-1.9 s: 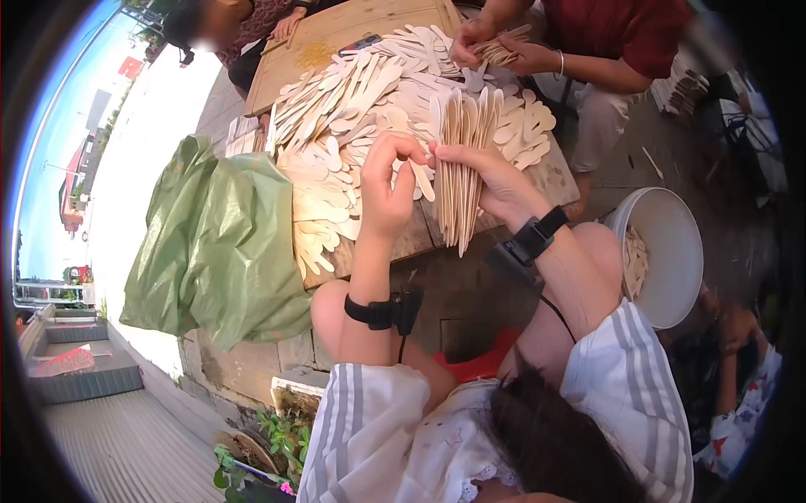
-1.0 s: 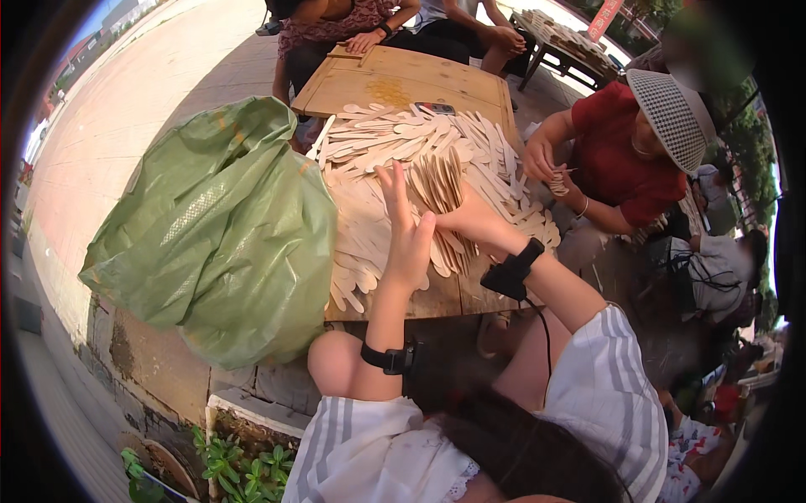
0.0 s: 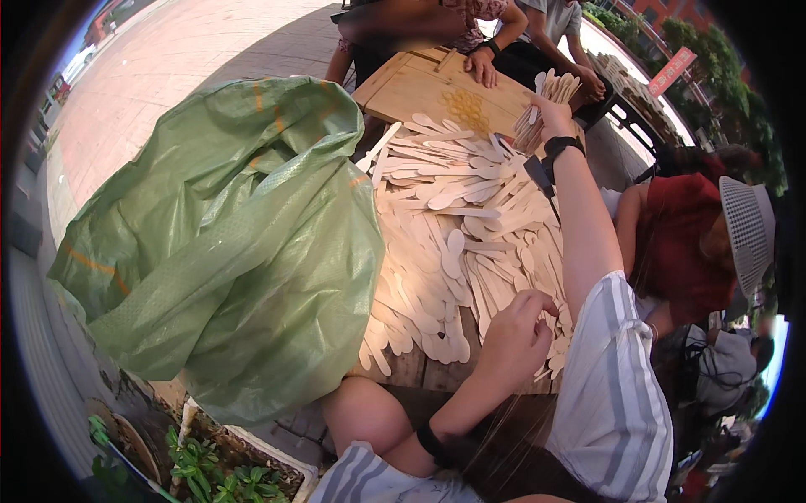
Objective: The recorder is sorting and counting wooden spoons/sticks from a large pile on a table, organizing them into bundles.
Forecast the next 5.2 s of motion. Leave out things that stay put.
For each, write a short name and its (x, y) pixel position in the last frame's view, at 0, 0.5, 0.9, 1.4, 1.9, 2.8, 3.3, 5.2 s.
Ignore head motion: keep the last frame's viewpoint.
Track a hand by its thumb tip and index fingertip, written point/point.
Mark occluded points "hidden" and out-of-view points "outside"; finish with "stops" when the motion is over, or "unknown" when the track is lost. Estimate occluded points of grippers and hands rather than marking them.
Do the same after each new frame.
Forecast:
thick bundle of wooden spoons: (545, 107) (560, 100) (551, 82) (521, 109) (510, 111) (539, 110) (515, 99) (515, 99)
left hand: (541, 320)/(549, 310) (552, 328)/(563, 322) (552, 327)/(561, 322) (552, 328)/(561, 321) (545, 326)/(555, 320) (545, 325)/(556, 319) (539, 331)/(550, 326) (432, 343)/(445, 326)
right hand: (531, 96)/(540, 91) (547, 91)/(557, 72) (544, 84)/(555, 76) (508, 114)/(506, 109) (511, 132)/(516, 115) (536, 137)/(552, 127) (653, 245)/(649, 209) outside

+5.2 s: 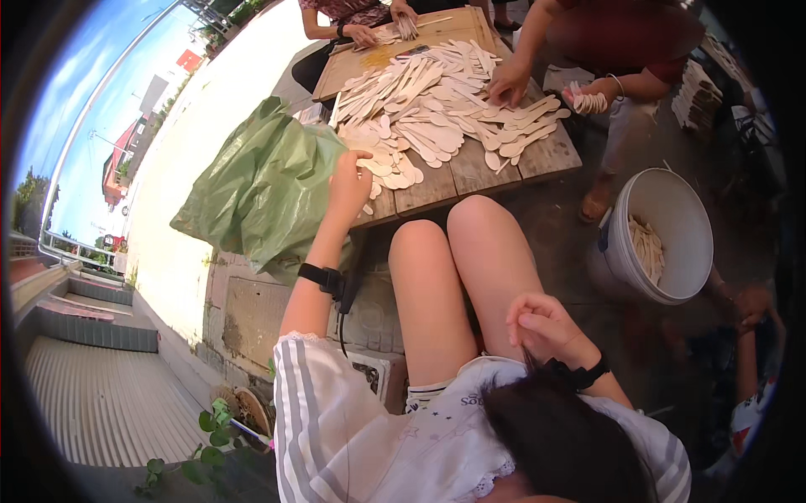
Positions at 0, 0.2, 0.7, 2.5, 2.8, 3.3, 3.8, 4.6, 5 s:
fanned bunch of wooden spoons: hidden hidden hidden (508, 234) (487, 213) (495, 202) (484, 200) (461, 237) (463, 235)
wooden spoon: hidden hidden hidden hidden hidden (392, 180) (414, 196) hidden hidden
pair of wooden spoons: hidden hidden hidden hidden hidden hidden hidden (382, 184) (372, 164)
left hand: (365, 171)/(368, 158) (345, 136)/(343, 125) (364, 118)/(355, 116) (493, 273)/(479, 253) (450, 248)/(436, 223) (391, 188)/(394, 177) (408, 183)/(406, 181) (382, 187)/(389, 177) (378, 164)/(378, 158)
right hand: (522, 311)/(512, 314) (514, 298)/(503, 298) unknown

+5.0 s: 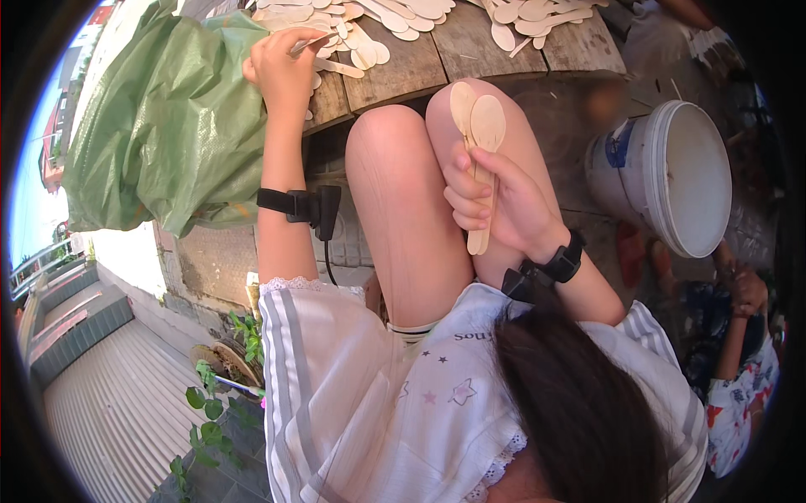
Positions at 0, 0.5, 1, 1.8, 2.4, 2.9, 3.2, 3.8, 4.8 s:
fanned bunch of wooden spoons: (480, 157) (505, 126) (507, 108) (485, 170) (465, 186) (508, 194) (529, 199) (572, 209) (479, 172)
pair of wooden spoons: (310, 43) (288, 7) (420, 117) (407, 192) (458, 193) hidden hidden hidden hidden
left hand: (319, 41)/(319, 33) (304, 8)/outside (431, 83)/(425, 53) (386, 182)/(396, 166) (474, 215)/(447, 168) (573, 365)/(551, 339) (552, 300)/(566, 287) (419, 71)/(433, 62) (329, 92)/(311, 120)
right hand: (479, 148)/(468, 168) (503, 121)/(481, 130) (466, 155)/(461, 106) (479, 163)/(450, 178) (447, 220)/(436, 193) (450, 236)/(463, 240) (469, 238)/(493, 241) (501, 205)/(539, 217) (461, 168)/(453, 192)

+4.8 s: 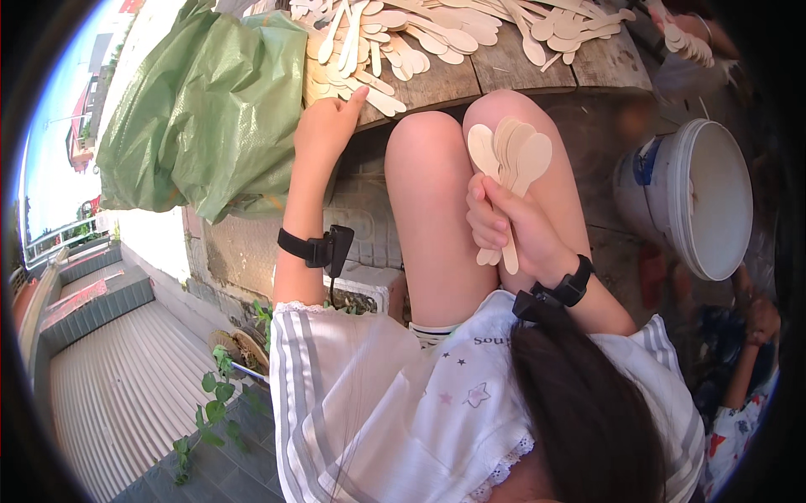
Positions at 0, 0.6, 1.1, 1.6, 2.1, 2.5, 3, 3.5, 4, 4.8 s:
fanned bunch of wooden spoons: (506, 182) (503, 182) (510, 179) (515, 187) (522, 187) (524, 185) (511, 182) (487, 203) (463, 212) (504, 187)
pair of wooden spoons: (349, 96) (335, 98) (476, 213) hidden hidden hidden hidden hidden hidden hidden
pair of wooden spoons: hidden hidden hidden hidden (345, 43) (322, 46) (444, 212) (499, 210) (449, 234) hidden
left hand: (365, 97)/(347, 122) (343, 106)/(331, 129) (459, 238)/(458, 245) (330, 115)/(331, 119) (351, 71)/(329, 76) (325, 75)/(306, 92) (380, 216)/(366, 210) (438, 200)/(449, 193) (408, 205)/(406, 197) (414, 202)/(418, 202)
right hand: (489, 177)/(480, 200) (485, 182)/(480, 204) (486, 184)/(462, 184) (508, 166)/(505, 206) (503, 183)/(524, 219) (506, 179)/(525, 216) (499, 170)/(461, 186) (457, 211)/(453, 230) (445, 210)/(437, 232) (486, 175)/(483, 203)

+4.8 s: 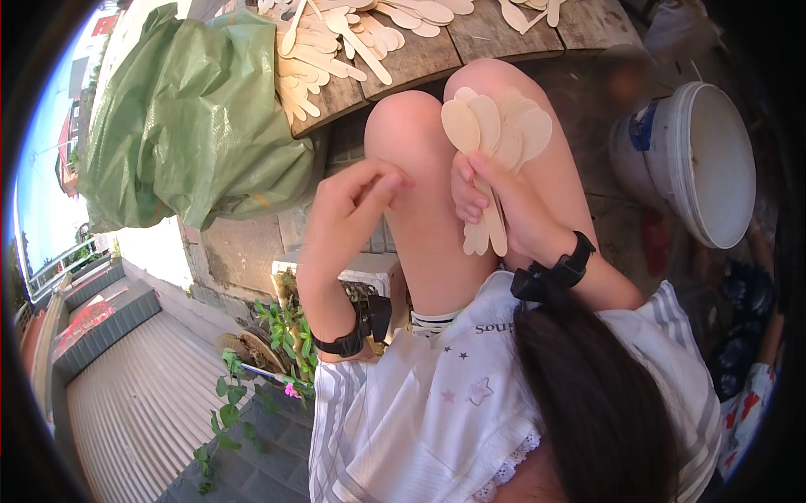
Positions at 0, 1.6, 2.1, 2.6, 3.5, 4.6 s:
fanned bunch of wooden spoons: (491, 163) (505, 172) (595, 210) hidden hidden outside
left hand: (399, 188)/(403, 187) outside outside unknown
right hand: (471, 153)/(470, 183) (487, 155)/(496, 184) (574, 189)/(574, 213) unknown

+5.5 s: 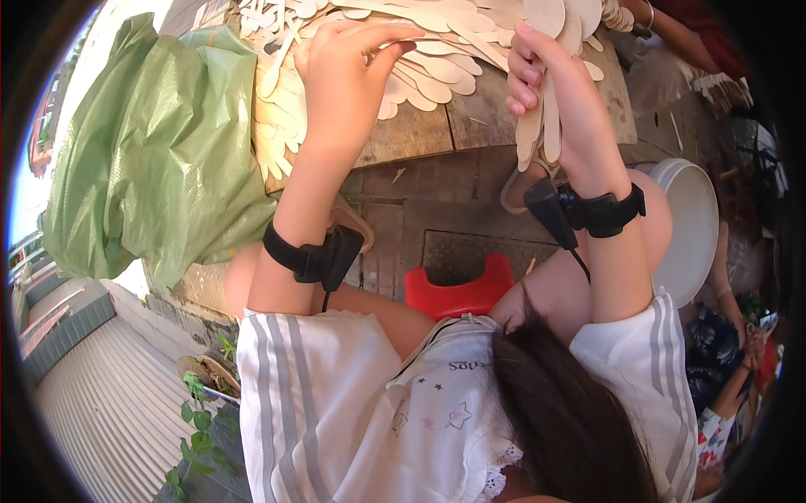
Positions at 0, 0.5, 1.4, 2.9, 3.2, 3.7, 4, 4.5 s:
fanned bunch of wooden spoons: (548, 69) (471, 89) (455, 172) (622, 65) (576, 51) (559, 49) (563, 76) (691, 122)
wooden spoon: (422, 39) (431, 106) hidden hidden hidden hidden hidden hidden
wooden spoon: hidden hidden hidden (365, 3) outside (499, 98) hidden hidden
left hand: (400, 51)/(410, 38) (428, 89)/(434, 102) (446, 138)/(486, 122) (381, 16)/(375, 7) outside (464, 184)/(475, 189) (386, 106)/(426, 113) (491, 52)/(528, 44)
right hand: (525, 28)/(531, 62) (428, 111)/(404, 87) (400, 196)/(384, 166) (580, 32)/(590, 77) (533, 9)/(516, 37) (512, 23)/(471, 34) (562, 6)/(549, 40) (700, 65)/(678, 110)

